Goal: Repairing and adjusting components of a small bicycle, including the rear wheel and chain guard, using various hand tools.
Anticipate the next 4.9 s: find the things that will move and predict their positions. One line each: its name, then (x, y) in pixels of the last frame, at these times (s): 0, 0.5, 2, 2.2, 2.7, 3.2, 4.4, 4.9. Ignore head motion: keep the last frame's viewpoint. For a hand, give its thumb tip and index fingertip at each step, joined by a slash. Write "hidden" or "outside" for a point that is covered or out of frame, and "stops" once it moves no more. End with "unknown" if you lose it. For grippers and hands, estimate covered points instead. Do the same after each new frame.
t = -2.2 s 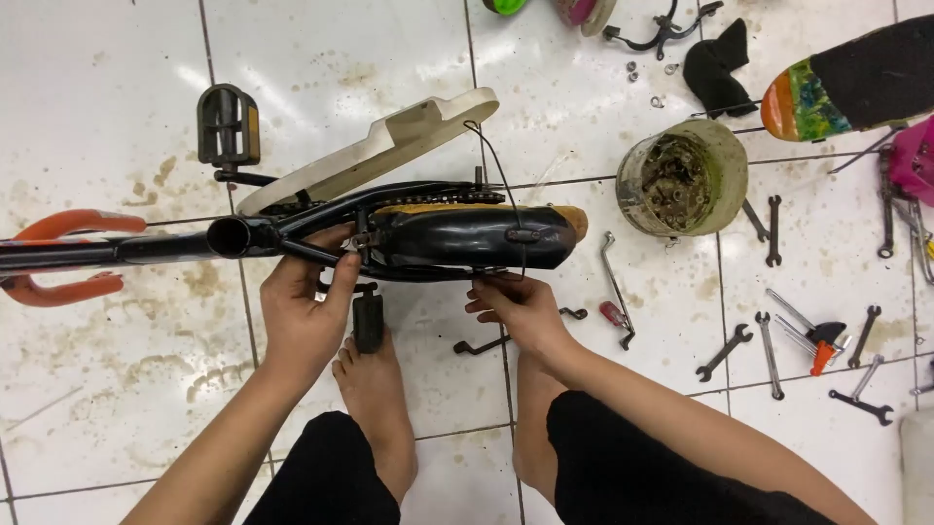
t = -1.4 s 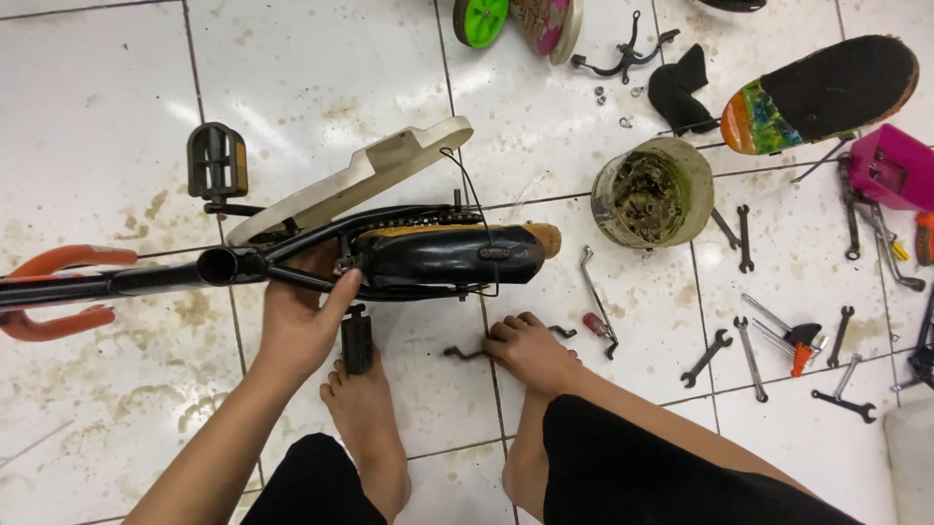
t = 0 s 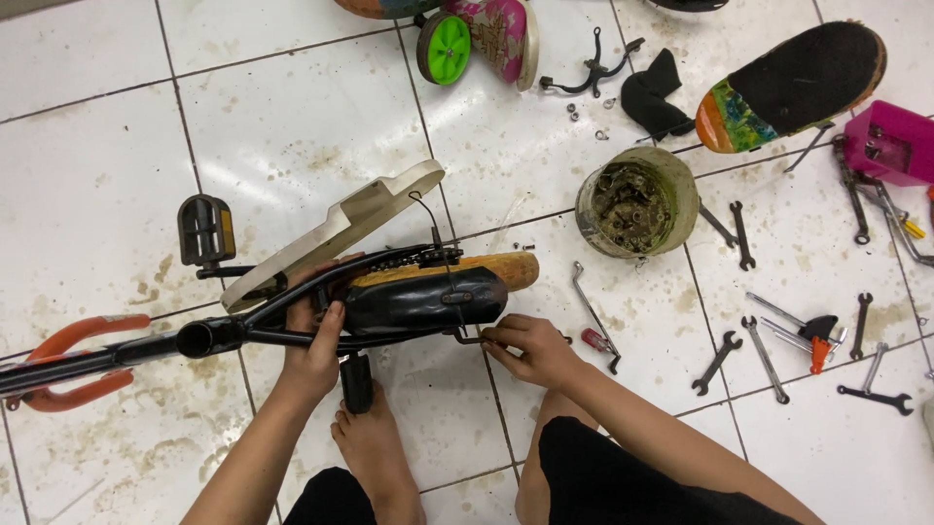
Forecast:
black offset ring wrench: (517, 341) (526, 345) (515, 343) (522, 349) (542, 344) stops
black bicycle fender with wire stay: (426, 299) (428, 297) (421, 295) (416, 292) (401, 290) (388, 301) (381, 305) (381, 309)
left hand: (341, 297)/(336, 261) (335, 296)/(333, 261) (338, 293)/(337, 255) (336, 294)/(333, 253) (316, 307)/(318, 285) (308, 304)/(306, 283) (305, 309)/(305, 286) (304, 310)/(300, 294)
right hand: (488, 341)/(479, 337) (495, 340)/(490, 335) (489, 340)/(484, 339) (506, 359)/(504, 358) (650, 179)/(642, 163) (636, 209)/(630, 184) (637, 227)/(631, 215) (633, 214)/(632, 203)

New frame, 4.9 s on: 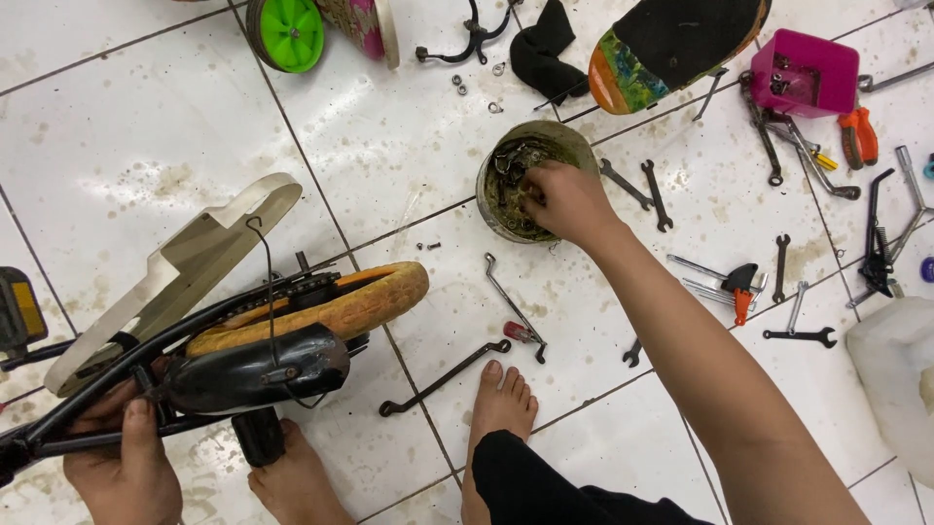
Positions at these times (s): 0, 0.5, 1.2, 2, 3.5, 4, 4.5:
black bicycle fender with wire stay: (258, 372) (269, 390) (300, 391) (300, 391) (300, 391) (317, 376) (320, 373)
small metal bolt: (433, 245) (434, 253) (344, 503) outside (192, 437) (166, 435) (161, 422)
left hand: (141, 411)/(130, 393) (149, 432)/(150, 398) outside/(284, 506) outside (187, 467)/(204, 456) (179, 437)/(191, 439) (176, 438)/(180, 419)
right hand: (533, 202)/(530, 189) (440, 261)/(431, 248) outside/(331, 524) outside (143, 514)/(111, 501) (119, 498)/(92, 489) (114, 484)/(82, 474)

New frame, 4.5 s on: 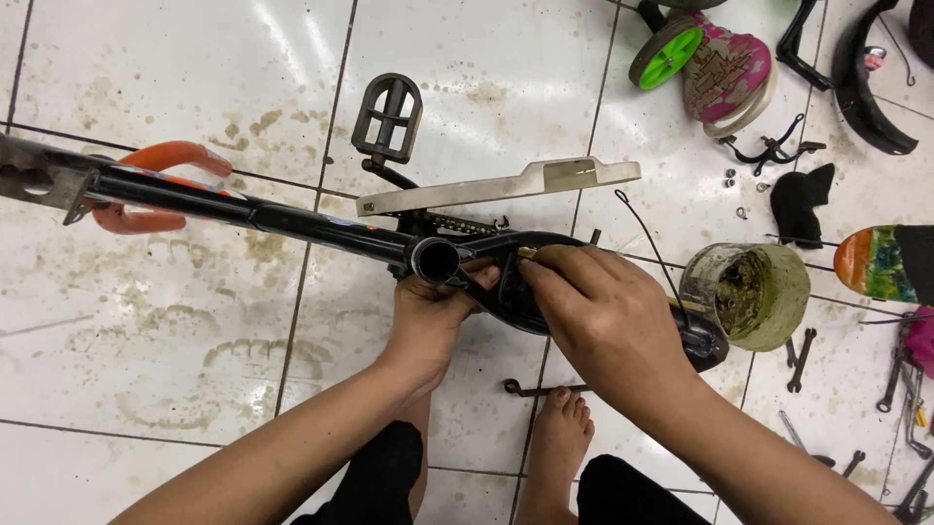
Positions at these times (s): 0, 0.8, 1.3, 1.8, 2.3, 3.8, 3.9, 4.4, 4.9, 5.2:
small metal bolt: (520, 262) (511, 267) hidden hidden hidden (517, 281) (514, 278) (516, 281) (513, 282) hidden
right hand: (538, 287)/(529, 263) (530, 299)/(522, 282) (550, 334)/(534, 299) (550, 328)/(536, 296) (549, 323)/(537, 290) (536, 315)/(525, 287) (533, 306)/(525, 288) (534, 293)/(530, 282) (532, 308)/(524, 294) (524, 295)/(526, 290)

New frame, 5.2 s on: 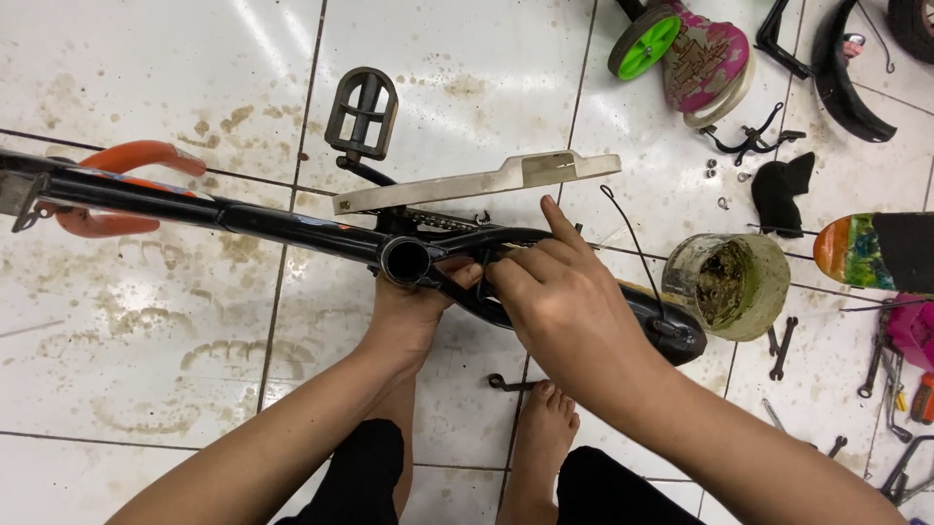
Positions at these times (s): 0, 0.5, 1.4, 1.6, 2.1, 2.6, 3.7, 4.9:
black bicycle fender with wire stay: (595, 306) (592, 304) (590, 302) (590, 302) (586, 298) (582, 309) (577, 310) (571, 304)
right hand: (500, 284)/(502, 279) (492, 281)/(503, 283) (502, 287)/(498, 274) (494, 285)/(499, 284) (500, 286)/(497, 273) (492, 285)/(486, 262) (484, 279)/(491, 279) (491, 289)/(485, 265)

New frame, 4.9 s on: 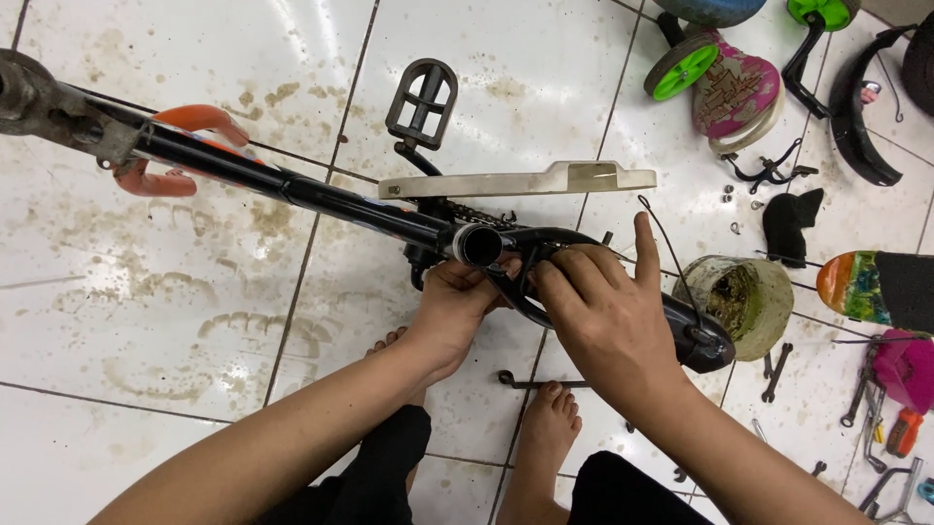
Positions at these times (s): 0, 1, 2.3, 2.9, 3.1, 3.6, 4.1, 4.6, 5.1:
left hand: (511, 273)/(519, 266) (506, 265)/(515, 274) (505, 266)/(510, 251) (505, 263)/(515, 253) (505, 265)/(512, 262) (506, 264)/(510, 259) (507, 262)/(515, 252) (509, 253)/(504, 284) (510, 255)/(515, 272)
right hand: (547, 290)/(545, 267) (548, 313)/(533, 279) stops

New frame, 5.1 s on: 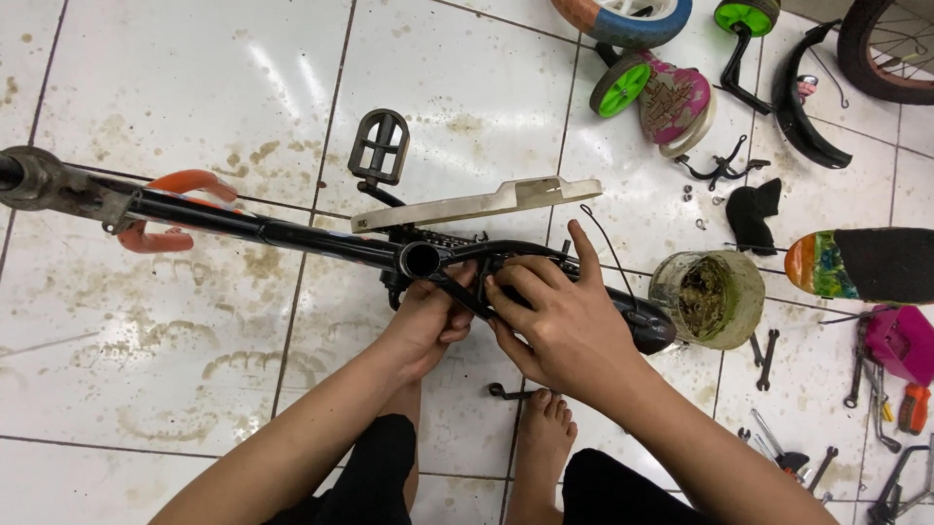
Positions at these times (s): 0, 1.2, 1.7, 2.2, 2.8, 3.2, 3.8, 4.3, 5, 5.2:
black bicycle fender with wire stay: (581, 308) (581, 307) (580, 309) (577, 308) (575, 306) (572, 315) (572, 315) (572, 315) (579, 330) (580, 326)
left hand: (468, 270)/(475, 284) (462, 284)/(473, 268) (466, 278)/(467, 285) (465, 274)/(465, 290) (460, 271)/(464, 286) (469, 276)/(461, 287) (451, 286)/(447, 293) (437, 330)/(441, 341) (617, 385)/(617, 306) (620, 373)/(608, 303)
right hand: (501, 321)/(492, 289) (498, 322)/(491, 288) (498, 324)/(491, 290) (500, 322)/(489, 288) (527, 309)/(499, 276) (599, 260)/(591, 199) (821, 319)/(844, 302) (635, 385)/(650, 314) (652, 413)/(645, 297) (626, 391)/(636, 297)

